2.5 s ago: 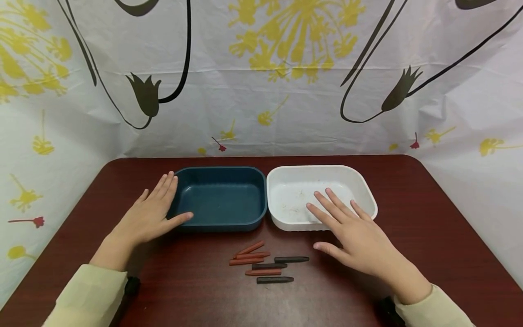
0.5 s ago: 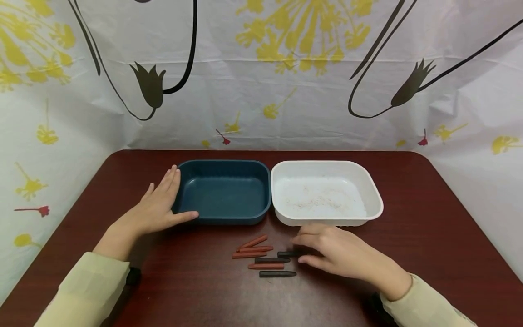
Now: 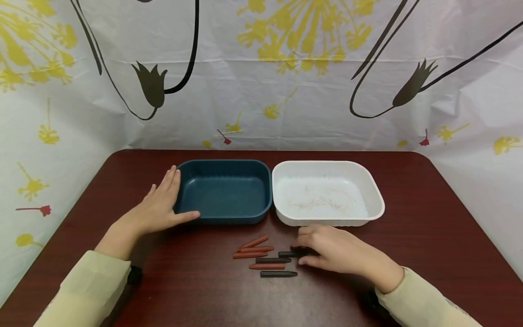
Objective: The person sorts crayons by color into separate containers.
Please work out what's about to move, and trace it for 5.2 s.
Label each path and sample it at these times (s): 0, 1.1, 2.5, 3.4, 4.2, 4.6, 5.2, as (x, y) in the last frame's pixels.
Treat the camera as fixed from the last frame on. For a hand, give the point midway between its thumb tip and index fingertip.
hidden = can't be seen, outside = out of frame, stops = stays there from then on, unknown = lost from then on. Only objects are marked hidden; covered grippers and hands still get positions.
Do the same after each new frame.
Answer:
black crayon: (293, 254) (294, 256) (280, 255) (266, 245) (255, 220) (246, 209) (235, 198)
right hand: (301, 256) (306, 258) (291, 256) (277, 248) (266, 225) (257, 213) (245, 202)

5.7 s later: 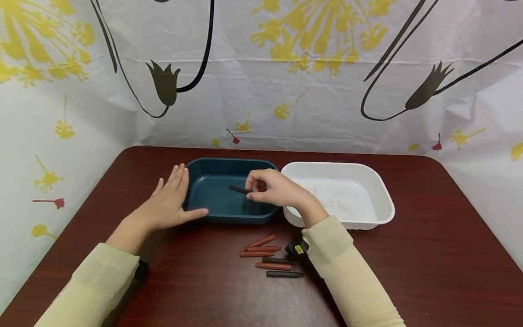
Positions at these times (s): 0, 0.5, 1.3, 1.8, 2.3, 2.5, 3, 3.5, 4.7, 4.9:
black crayon: (243, 191) (240, 192) (243, 203) stops
right hand: (251, 195) (249, 192) (251, 193) (255, 193) (259, 193) (260, 194) (263, 201) (267, 208) (281, 228) (281, 234)

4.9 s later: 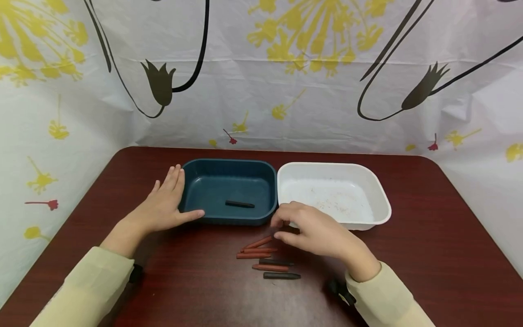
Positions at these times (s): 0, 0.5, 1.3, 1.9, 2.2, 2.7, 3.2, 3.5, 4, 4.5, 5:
black crayon: (276, 262) (276, 262) (276, 262) (276, 262) (276, 262) (274, 263) (274, 263) (274, 261) (272, 256) (260, 248) (248, 241)
right hand: (278, 235) (280, 247) (281, 260) (284, 264) (286, 266) (284, 264) (286, 265) (286, 263) (283, 258) (271, 250) (261, 243)

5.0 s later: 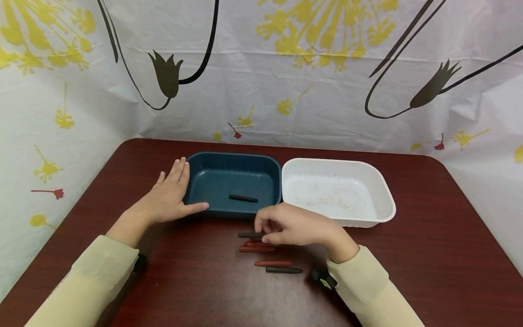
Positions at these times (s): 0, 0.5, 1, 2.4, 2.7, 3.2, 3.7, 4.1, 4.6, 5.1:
black crayon: (254, 235) (251, 227) (249, 215) (241, 190) (242, 187) (254, 202) stops
right hand: (265, 238) (261, 230) (260, 219) (254, 194) (253, 190) (253, 187) (253, 186) (255, 186) (260, 187) (267, 187)

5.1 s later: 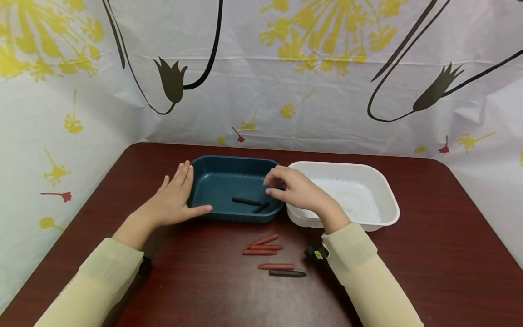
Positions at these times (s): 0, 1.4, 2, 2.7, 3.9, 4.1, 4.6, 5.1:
right hand: (269, 190) (285, 204) (298, 213) (305, 229) (300, 265) (302, 270) (303, 277) (303, 277)

